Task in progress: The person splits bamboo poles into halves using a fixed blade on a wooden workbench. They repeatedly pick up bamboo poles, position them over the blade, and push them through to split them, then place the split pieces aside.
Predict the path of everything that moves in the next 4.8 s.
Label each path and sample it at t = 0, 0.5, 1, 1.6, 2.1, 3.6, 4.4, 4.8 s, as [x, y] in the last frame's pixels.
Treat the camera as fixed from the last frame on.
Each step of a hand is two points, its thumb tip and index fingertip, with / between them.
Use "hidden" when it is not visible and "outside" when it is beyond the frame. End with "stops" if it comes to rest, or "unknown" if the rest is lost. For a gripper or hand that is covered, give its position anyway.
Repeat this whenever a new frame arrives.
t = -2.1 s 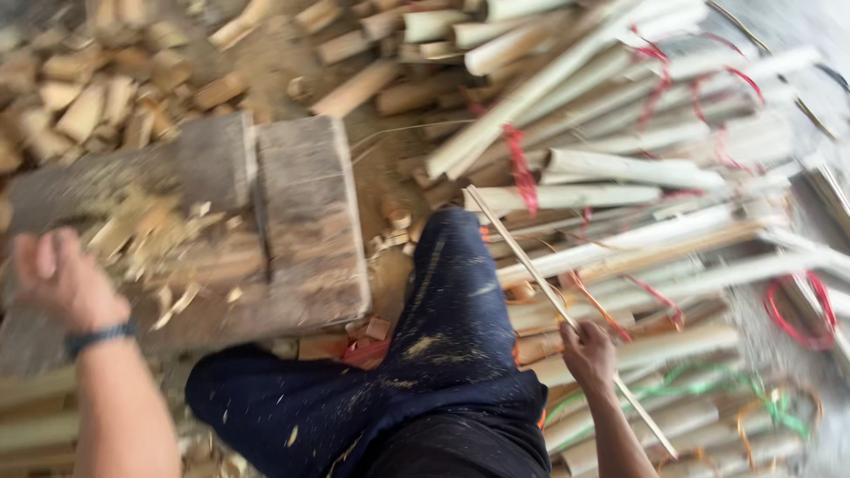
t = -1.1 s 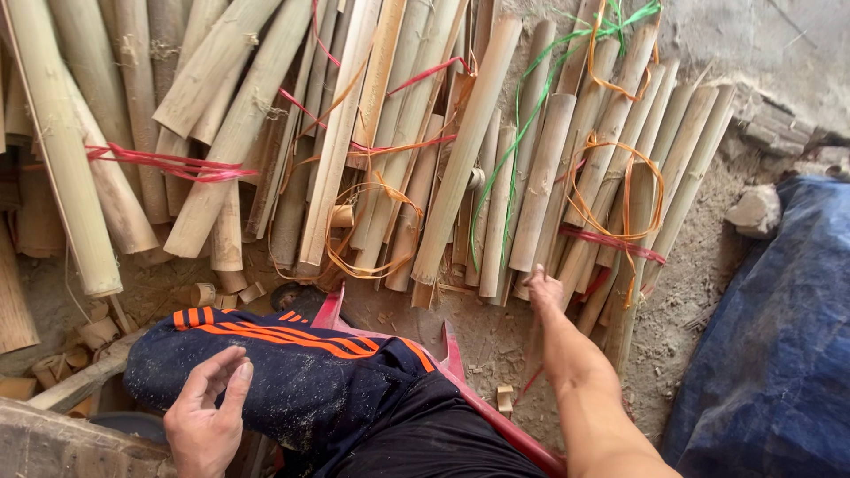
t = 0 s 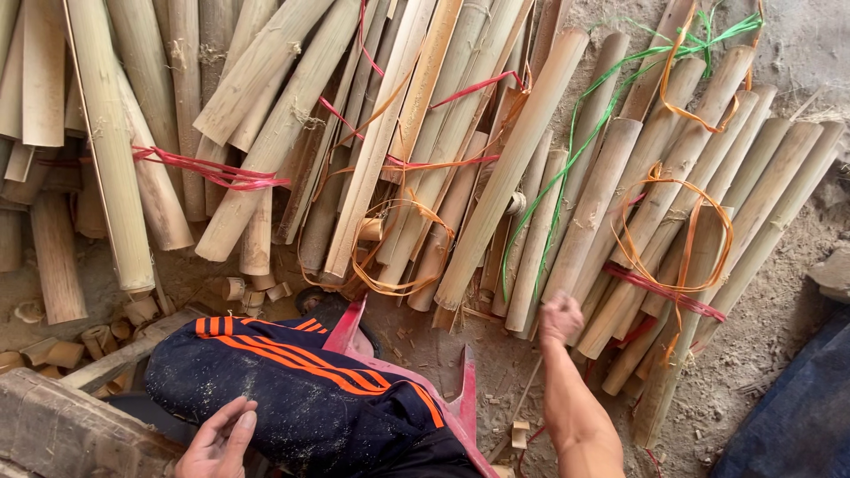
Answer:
thin bamboo measuring stick: [549, 339] [473, 288] [505, 308] [379, 221] [359, 206] outside outside outside
split bamboo piece with brown inside: [381, 133] [381, 133] [381, 133] [381, 133] [381, 133] outside [332, 475] [368, 431]
thick pale bamboo tube: [511, 170] [526, 179] [587, 208] [587, 208] [587, 208] [587, 208] hidden hidden
left hand: [247, 414]/[239, 400] [263, 451]/[260, 433] outside/[259, 461] [306, 470]/[306, 456] [317, 457]/[317, 450] outside outside outside
right hand: [558, 292]/[553, 299] [455, 271]/[474, 272] [497, 284]/[486, 285] [369, 231]/[370, 241] [348, 228]/[360, 232] outside outside outside

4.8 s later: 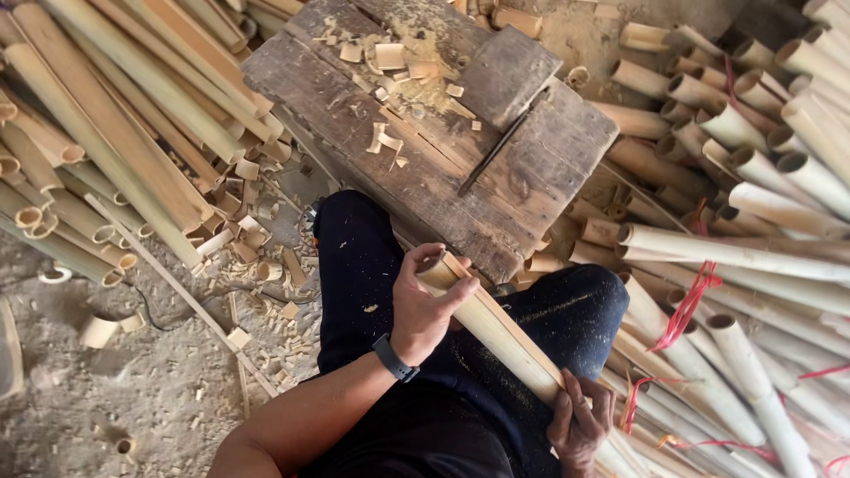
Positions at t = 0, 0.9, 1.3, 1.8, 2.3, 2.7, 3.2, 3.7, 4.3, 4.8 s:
thin bamboo measuring stick: [525, 339] [791, 385] [559, 291] [586, 276] [613, 259] [624, 255] [647, 265] [644, 270] [641, 268] [620, 271]
split bamboo piece with brown inside: [538, 372] [791, 384] [552, 302] [594, 302] [618, 280] [628, 279] [643, 270] [649, 282] [646, 284] [617, 278]
left hand: [475, 283]/[445, 246] [584, 335]/[573, 265] [519, 231]/[533, 194] [543, 253]/[538, 242] [548, 247]/[566, 218] [546, 234]/[569, 209] [556, 215]/[566, 197] [552, 229]/[562, 199] [552, 264]/[560, 208] [530, 266]/[519, 235]
right hand: [565, 389]/[568, 371] [787, 377]/[809, 356] [604, 408]/[603, 358] [616, 323]/[614, 302] [631, 295]/[625, 272] [635, 291]/[631, 269] [683, 299]/[687, 290] [675, 302]/[690, 298] [659, 294]/[685, 315] [658, 306]/[679, 331]

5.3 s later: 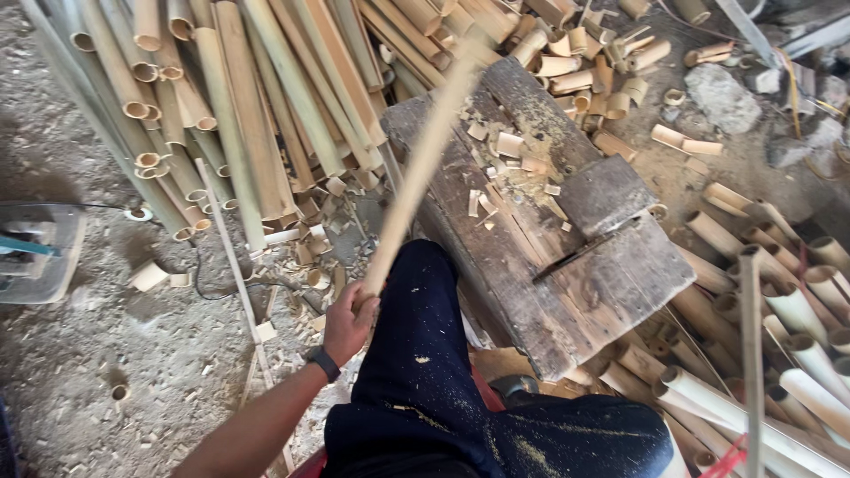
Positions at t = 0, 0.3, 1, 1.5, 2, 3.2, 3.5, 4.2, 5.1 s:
thin bamboo measuring stick: [685, 406] [694, 410] outside outside outside [557, 377] [555, 388] [660, 431] [679, 412]
split bamboo piece with brown inside: [422, 166] [274, 118] stops
split bamboo piece with tan inside: hidden hidden outside outside outside [598, 432] [589, 436] [679, 466] [687, 422]
left hand: [376, 297]/[366, 284] [331, 188]/[290, 177] [683, 455]/[694, 446] [597, 464]/[606, 459] outside/[625, 473] [464, 252]/[464, 223] [456, 249]/[452, 243] [595, 382]/[632, 356] [619, 337]/[637, 323]

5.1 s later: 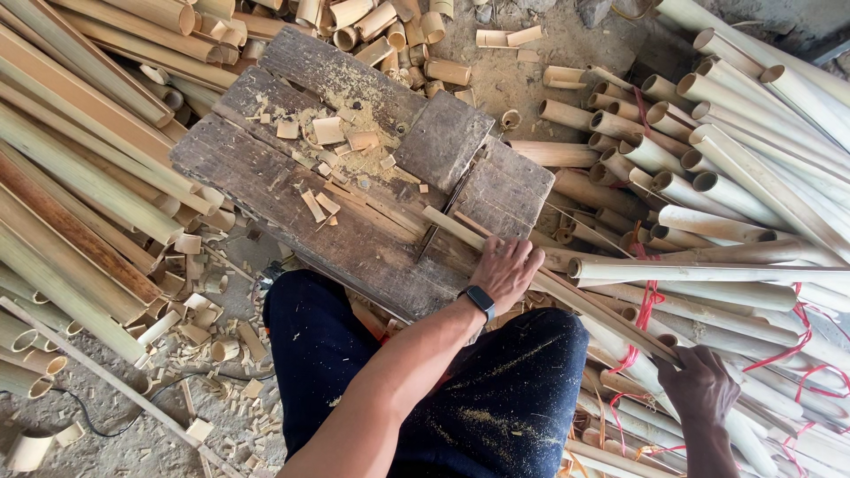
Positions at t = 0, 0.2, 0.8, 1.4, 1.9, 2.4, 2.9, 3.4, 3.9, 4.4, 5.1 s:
thin bamboo measuring stick: [598, 309] [599, 305] [605, 309] outside [485, 312] [468, 338] [458, 333] [460, 339] [513, 280] [591, 310] [593, 303]
split bamboo piece with tan inside: [604, 319] [613, 324] [621, 331] [700, 266] [476, 322] [466, 342] [458, 339] [461, 346] [499, 287] [576, 310] [582, 306]
left hand: [524, 270]/[532, 251] [521, 292]/[529, 260] [524, 310]/[529, 265] [605, 325]/[610, 305] [363, 258]/[375, 240] [331, 270]/[342, 257] [333, 271]/[342, 262] [345, 276]/[353, 266] [493, 304]/[486, 302] [505, 285]/[523, 256] [509, 283]/[526, 250]
right hand: [666, 348]/[672, 355] [660, 350]/[673, 345] [641, 335]/[669, 366] [762, 407]/[771, 419] [572, 422]/[597, 394] [533, 385]/[541, 366] [527, 380]/[532, 363] [525, 385]/[537, 364] [600, 354]/[601, 341] [603, 335]/[604, 316] [604, 329]/[608, 301]

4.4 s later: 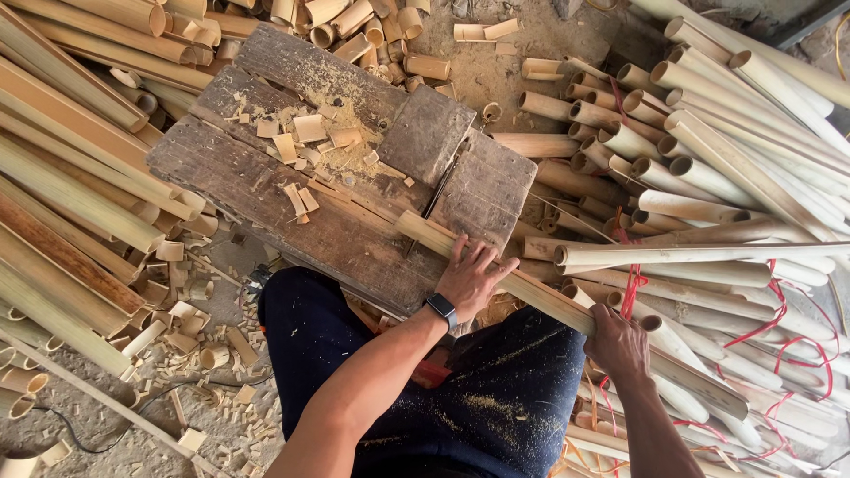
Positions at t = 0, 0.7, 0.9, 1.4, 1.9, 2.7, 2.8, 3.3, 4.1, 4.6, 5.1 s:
thin bamboo measuring stick: [584, 312] [585, 305] [585, 299] [595, 295] [602, 299] [565, 244] [561, 246] [559, 307] [591, 409] [698, 367] [648, 410]
split bamboo piece with tan inside: [571, 313] [577, 309] [584, 305] [602, 305] [607, 308] [442, 171] [210, 211] outside hidden hidden hidden
pale green bamboo tube: [736, 385] [736, 385] [736, 385] [736, 385] [736, 385] [736, 385] [736, 385] [736, 385] [736, 385] [746, 384] [725, 411]
left hand: [499, 290]/[516, 260] [502, 288]/[518, 255] [509, 287]/[513, 246] [510, 293]/[512, 251] [515, 302]/[516, 243] [300, 336]/[295, 321] [254, 362]/[237, 346] [166, 235]/[113, 225] [582, 381]/[585, 368] [521, 390]/[522, 381] [589, 287]/[604, 237]
right hand: [596, 336]/[596, 317] [597, 330]/[599, 302] [611, 320]/[614, 308] [601, 312]/[625, 311] [598, 304]/[629, 314] [528, 346]/[544, 337] [518, 341]/[533, 334] [579, 337]/[584, 349] [574, 415]/[556, 425] [664, 341]/[642, 361] [601, 400]/[596, 408]

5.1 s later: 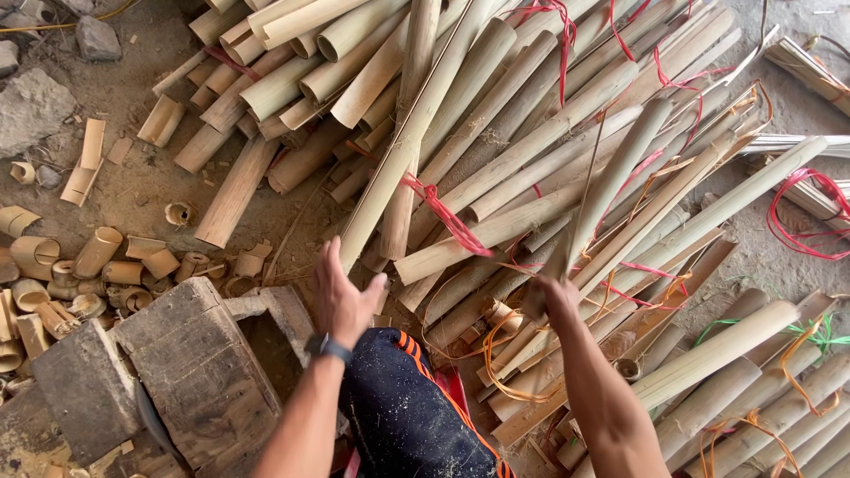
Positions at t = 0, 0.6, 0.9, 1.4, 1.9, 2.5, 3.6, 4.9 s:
thin bamboo measuring stick: [575, 239] [488, 185] [429, 157] [460, 221] [533, 263] [617, 355] [515, 326] outside
pale green bamboo tube: [604, 193] [588, 259] [588, 259] hidden hidden hidden hidden hidden
long cracked pale bamboo pole: [409, 133] [423, 142] [422, 126] [466, 147] [439, 179] [426, 187] stops
bamboo bundle tied with red string: [478, 186] [478, 186] [483, 189] [553, 248] [551, 270] [545, 247] [551, 315] [551, 315]
wide tan bamboo tube: hidden hidden hidden hidden [608, 293] [578, 252] [508, 360] [379, 477]
left hand: [380, 278]/[333, 240] [378, 284]/[349, 253] [424, 307]/[372, 238] [482, 324]/[450, 277] [467, 348]/[452, 324] [531, 331]/[489, 297] outside/[445, 475] outside
right hand: [534, 281]/[544, 282] [493, 244]/[482, 239] [450, 230]/[446, 241] [483, 265]/[487, 276] [542, 295]/[548, 292] [583, 323]/[584, 329] [549, 457]/[553, 431] outside/[379, 472]

